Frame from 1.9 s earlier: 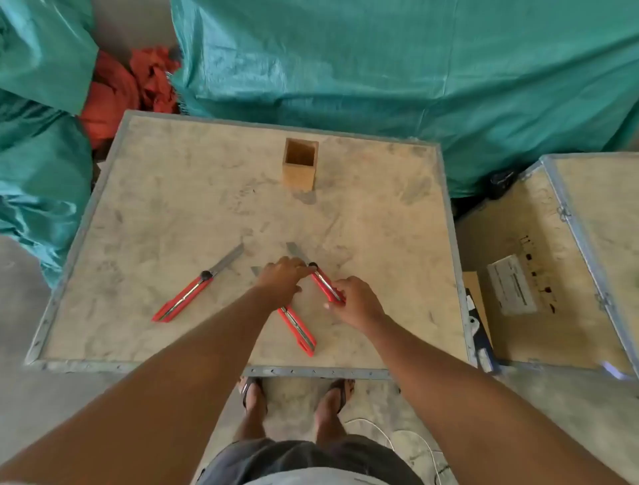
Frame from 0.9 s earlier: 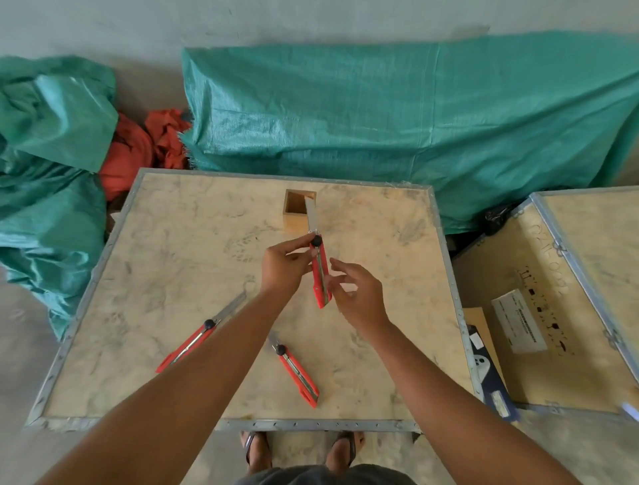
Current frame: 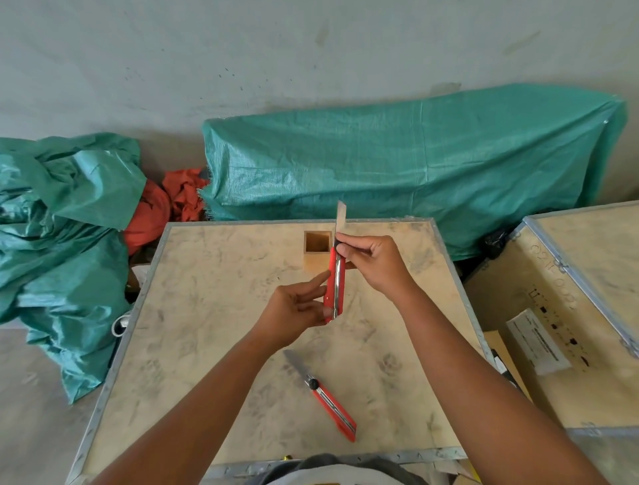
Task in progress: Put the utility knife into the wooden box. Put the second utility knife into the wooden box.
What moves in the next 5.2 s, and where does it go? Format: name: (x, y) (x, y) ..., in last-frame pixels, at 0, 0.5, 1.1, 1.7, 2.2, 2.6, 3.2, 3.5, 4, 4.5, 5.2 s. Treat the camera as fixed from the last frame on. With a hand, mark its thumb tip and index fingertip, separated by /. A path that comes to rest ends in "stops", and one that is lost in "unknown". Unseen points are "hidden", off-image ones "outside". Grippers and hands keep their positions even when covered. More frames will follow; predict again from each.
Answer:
red utility knife: (336, 277) (322, 261) (324, 267) (325, 258) (324, 253) (331, 235) (324, 220) (322, 227) (322, 238) stops
left hand: (328, 313)/(332, 272) (318, 294)/(316, 265) (320, 309)/(317, 271) (321, 300)/(320, 267) (318, 295)/(317, 262) (324, 274)/(323, 245) (312, 257)/(308, 228) (309, 252)/(306, 228) (308, 252)/(304, 229) (308, 256)/(304, 239) (302, 388)/(305, 377)
right hand: (341, 250)/(338, 236) (328, 272)/(324, 261) (329, 292)/(322, 280) (331, 286)/(324, 266) (330, 269)/(326, 251) (334, 237)/(330, 218) (328, 222)/(324, 211) (325, 229)/(322, 220) (327, 238)/(325, 233) (330, 257)/(329, 249) (326, 398)/(320, 386)

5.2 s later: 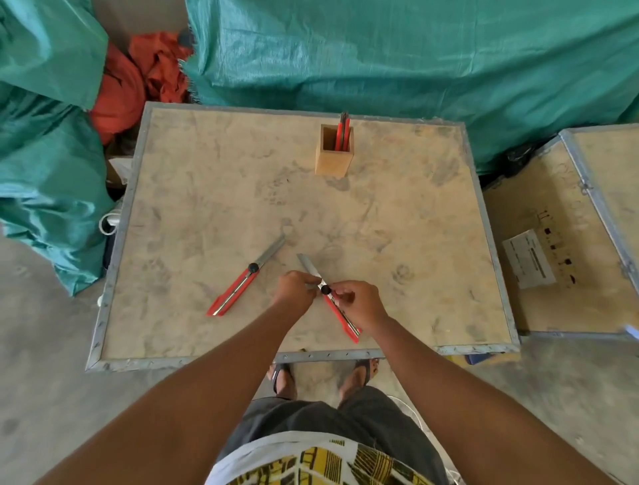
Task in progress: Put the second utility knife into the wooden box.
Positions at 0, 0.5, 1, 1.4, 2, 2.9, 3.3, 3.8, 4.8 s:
red utility knife: (338, 311) (334, 288) (354, 222) (347, 175) (349, 153) (345, 132) (347, 131) (353, 128) (354, 109)
left hand: (315, 292)/(318, 282) (322, 272)/(324, 259) (345, 193)/(345, 171) (345, 176)/(349, 136) (346, 162)/(350, 129) (340, 168)/(341, 136) (342, 167)/(345, 133) (345, 165)/(346, 132) (339, 150)/(334, 126)
right hand: (340, 302)/(334, 291) (342, 278)/(331, 262) (361, 198)/(356, 182) (359, 146)/(353, 124) (367, 119)/(364, 104) (356, 158)/(350, 142) (353, 159)/(351, 141) (354, 157)/(357, 140) (360, 111)/(356, 82)

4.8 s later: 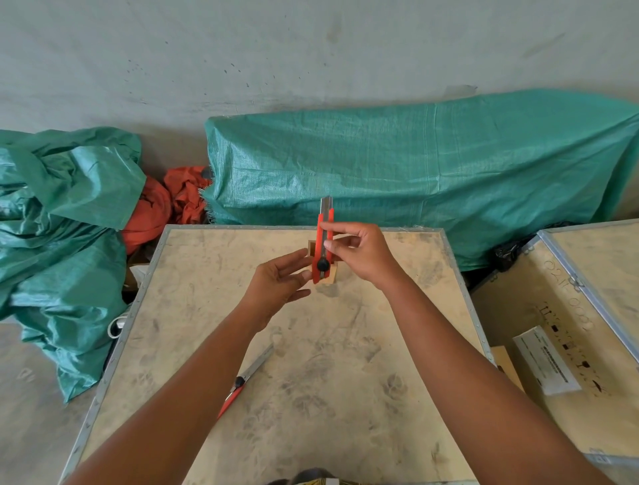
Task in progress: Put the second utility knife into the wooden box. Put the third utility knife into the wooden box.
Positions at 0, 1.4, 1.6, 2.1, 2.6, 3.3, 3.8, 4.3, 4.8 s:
red utility knife: (231, 399) (231, 399) (231, 399) (231, 399) (231, 399) (209, 404) (199, 407) (222, 343) (309, 315)
left hand: (309, 277)/(307, 255) (315, 264)/(310, 232) (313, 266)/(310, 236) (313, 268)/(310, 237) (304, 267)/(299, 251) (214, 419)/(215, 399) (210, 426)/(216, 403) (237, 346)/(246, 323) (307, 317)/(310, 291)
right hand: (327, 244)/(321, 223) (330, 250)/(325, 242) (328, 248)/(324, 242) (322, 247)/(322, 242) (324, 262)/(324, 254) (243, 394)/(242, 381) (229, 386)/(239, 370) (267, 307)/(269, 288) (317, 276)/(314, 258)

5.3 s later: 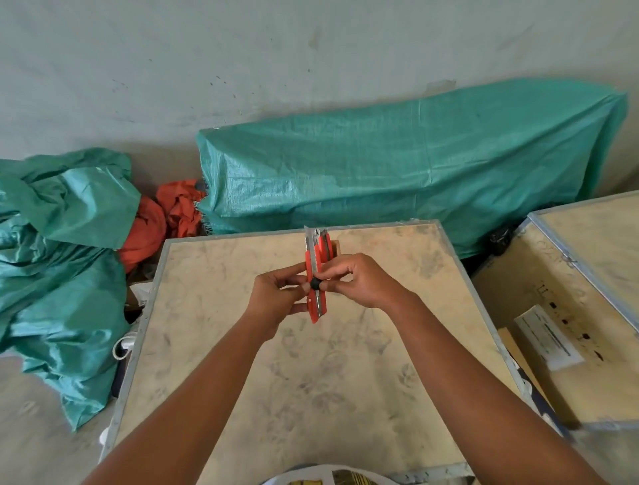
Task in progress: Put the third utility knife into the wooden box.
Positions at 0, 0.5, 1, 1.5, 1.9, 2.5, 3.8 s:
red utility knife: (315, 281) (301, 265) (306, 268) (311, 265) (316, 271) (338, 228) (330, 242)
left hand: (308, 289)/(310, 267) (297, 279)/(299, 262) (300, 279)/(303, 265) (306, 276)/(308, 263) (309, 279)/(312, 265) (317, 257)/(300, 229) (321, 266)/(310, 239)
right hand: (323, 285)/(316, 273) (314, 290)/(303, 275) (314, 292)/(305, 268) (316, 292)/(314, 276) (322, 272)/(318, 260) (342, 232)/(338, 224) (333, 253)/(333, 246)

